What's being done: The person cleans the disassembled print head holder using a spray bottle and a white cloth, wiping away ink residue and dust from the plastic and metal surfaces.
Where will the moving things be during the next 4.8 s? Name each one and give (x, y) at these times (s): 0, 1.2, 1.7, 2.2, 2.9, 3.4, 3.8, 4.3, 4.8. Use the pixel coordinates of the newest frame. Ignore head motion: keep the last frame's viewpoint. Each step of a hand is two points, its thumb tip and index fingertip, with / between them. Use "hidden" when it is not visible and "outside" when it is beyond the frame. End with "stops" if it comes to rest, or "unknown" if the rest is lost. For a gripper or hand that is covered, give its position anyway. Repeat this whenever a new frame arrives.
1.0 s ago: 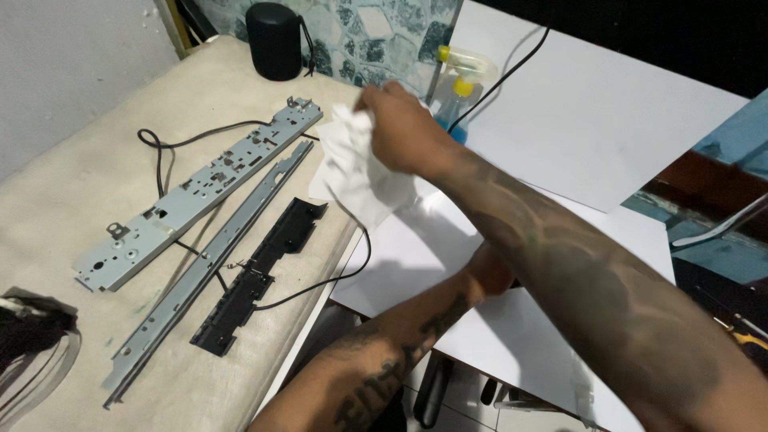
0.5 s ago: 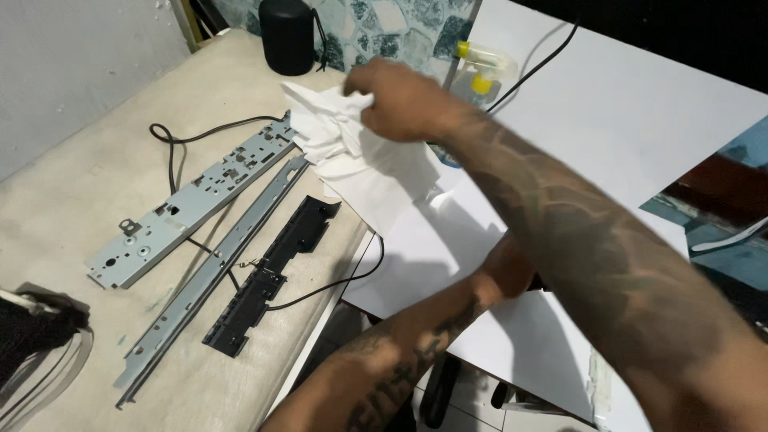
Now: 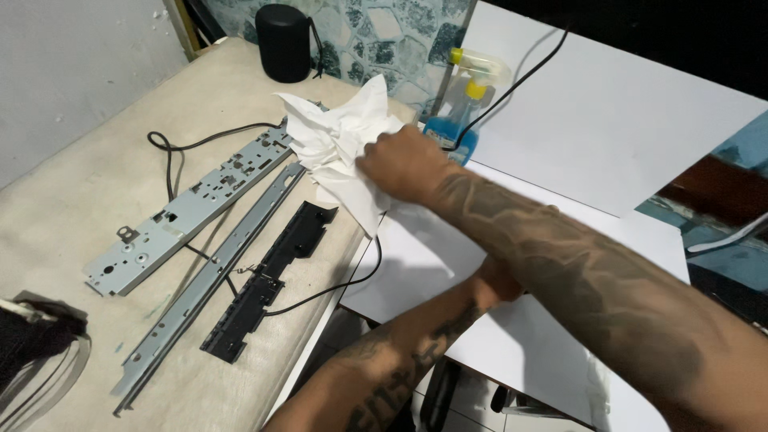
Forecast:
black print head holder with ribbon cable: hidden (555, 269) (546, 259) (528, 253) (533, 246) (540, 265) (531, 259) (533, 260) (541, 265)
single white tissue: hidden hidden (648, 136) (613, 309) (550, 259) (605, 271) (646, 307) (610, 327) (639, 344)
bunch of white tissue sheets: (342, 144) (341, 169) stops
left hand: (536, 259)/(543, 250) (539, 206)/(566, 255) (519, 192)/(554, 234) (501, 189)/(506, 192) (511, 192)/(520, 225) (511, 196)/(533, 229) (489, 194)/(532, 228) (494, 194)/(532, 229) (510, 194)/(554, 232)

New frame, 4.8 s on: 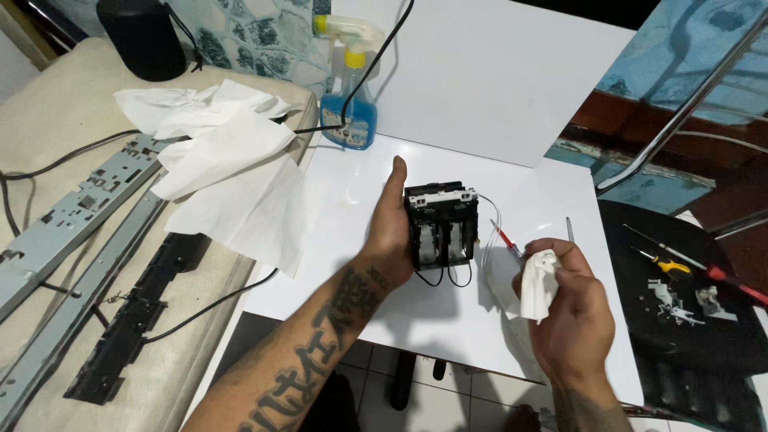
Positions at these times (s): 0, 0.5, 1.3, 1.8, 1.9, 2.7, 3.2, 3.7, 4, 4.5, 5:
black print head holder with ribbon cable: (442, 224) (455, 232) (467, 243) (476, 243) (475, 243) (445, 239) (423, 224) (416, 216) (424, 215) (450, 233) (473, 252)
single white tissue: (539, 283) (539, 306) (505, 294) (517, 270) (517, 270) (541, 310) (544, 297) (516, 290) (535, 285) (551, 287) (565, 285)
left hand: (398, 157)/(451, 189) (416, 159)/(476, 205) (443, 183)/(489, 232) (453, 195)/(494, 230) (451, 193)/(492, 230) (418, 181)/(475, 217) (385, 157)/(452, 203) (374, 150)/(447, 191) (382, 150)/(451, 186) (418, 178)/(478, 212) (450, 212)/(499, 231)
right hand: (559, 275)/(534, 252) (532, 252)/(537, 265) (490, 252)/(511, 248) (472, 264)/(512, 243) (469, 263)/(508, 243) (542, 267)/(537, 274) (529, 265)/(525, 268) (487, 273)/(490, 242) (505, 265)/(510, 239) (520, 260)/(515, 263) (523, 261)/(521, 263)

